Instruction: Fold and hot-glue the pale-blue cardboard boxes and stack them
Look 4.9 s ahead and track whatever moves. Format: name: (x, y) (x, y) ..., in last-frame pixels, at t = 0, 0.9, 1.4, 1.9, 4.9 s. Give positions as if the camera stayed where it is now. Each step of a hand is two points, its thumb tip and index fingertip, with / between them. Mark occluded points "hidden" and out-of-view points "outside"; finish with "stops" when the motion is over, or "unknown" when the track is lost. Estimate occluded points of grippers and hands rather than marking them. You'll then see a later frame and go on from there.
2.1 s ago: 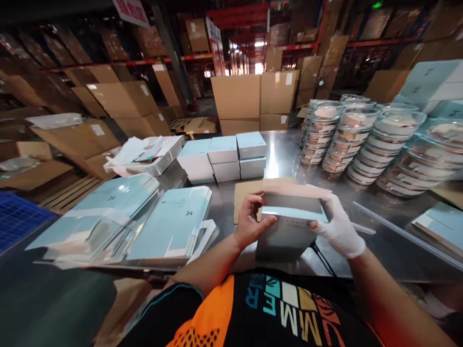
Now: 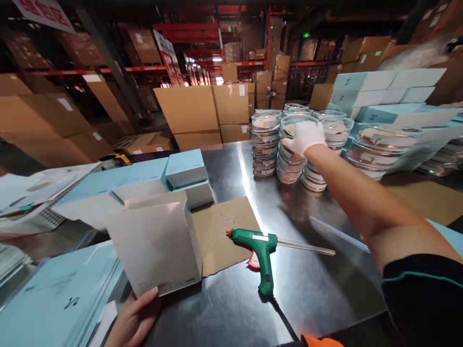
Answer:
pale-blue cardboard box: (156, 243) (167, 241) (172, 238) (189, 251) (192, 301)
round glass dish: (298, 128) (313, 143) (328, 109) outside hidden
stack of round glass dishes: (291, 159) (299, 180) (299, 185) stops
left hand: (162, 286)/(157, 262) (162, 286)/(161, 258) (163, 289)/(163, 260) (173, 300)/(163, 259) (183, 300)/(174, 270)
right hand: (286, 139)/(297, 131) (326, 144)/(318, 140) (329, 117)/(328, 114) (214, 270)/(198, 269) unknown

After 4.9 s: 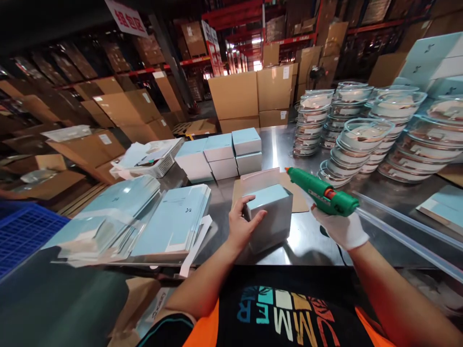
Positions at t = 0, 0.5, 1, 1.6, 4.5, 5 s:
pale-blue cardboard box: (268, 214) (264, 212) (267, 219) (263, 221) (190, 141) (190, 141)
left hand: (264, 210)/(254, 198) (252, 204)/(246, 197) (254, 216)/(252, 203) (255, 225)/(257, 213) (171, 136)/(171, 148) unknown

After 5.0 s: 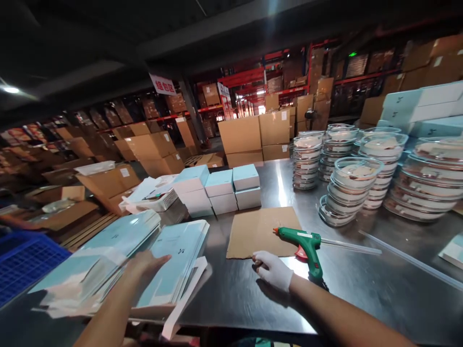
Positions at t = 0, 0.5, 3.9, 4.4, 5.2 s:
pale-blue cardboard box: (176, 255) (168, 262) (259, 276) (268, 286) (270, 273)
right hand: (258, 271)/(252, 265) (268, 253)/(268, 232) unknown

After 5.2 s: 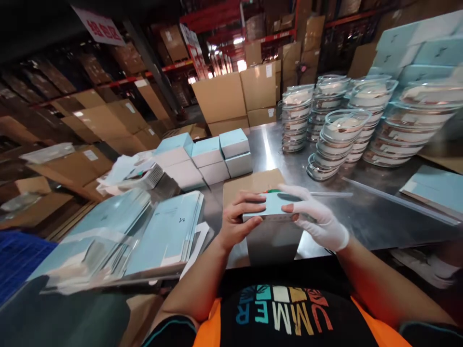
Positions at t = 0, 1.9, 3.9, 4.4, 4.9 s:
pale-blue cardboard box: (270, 222) (252, 197) (247, 220) (251, 223) (251, 220)
green hot glue gun: (276, 191) (276, 191) hidden (284, 208) (296, 200)
round glass dish: (345, 122) (303, 133) hidden hidden hidden
left hand: (262, 221)/(266, 213) (244, 225)/(227, 205) (232, 219)/(228, 210) (252, 225)/(243, 213) (233, 213)/(229, 205)
right hand: (293, 218)/(280, 213) (324, 123)/(320, 126) unknown

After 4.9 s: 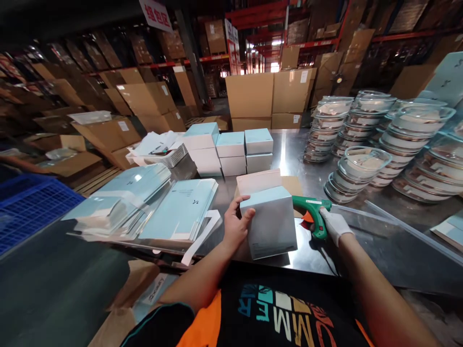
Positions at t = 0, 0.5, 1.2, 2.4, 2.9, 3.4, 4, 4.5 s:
pale-blue cardboard box: (268, 218) (274, 221) (266, 229) (240, 126) (229, 130) stops
pale-blue cardboard box: (179, 209) (179, 209) (179, 209) (179, 209) (179, 209) (191, 207) (292, 237) (307, 212)
left hand: (254, 207)/(248, 198) (262, 216)/(258, 204) (261, 236)/(269, 224) (233, 134)/(234, 138) (206, 148)/(204, 155) (182, 199)/(170, 197) (255, 211)/(264, 205) unknown
right hand: (316, 201)/(319, 215) (288, 201)/(284, 193) (288, 230)/(276, 225) (268, 240)/(262, 226) (270, 239)/(262, 229) (270, 236)/(265, 229) (320, 208)/(297, 190) (331, 217)/(302, 193)

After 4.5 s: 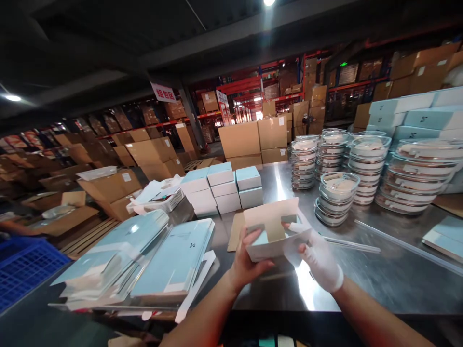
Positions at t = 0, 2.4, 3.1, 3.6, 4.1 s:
pale-blue cardboard box: (275, 236) (261, 249) (265, 247) (270, 247) (276, 179)

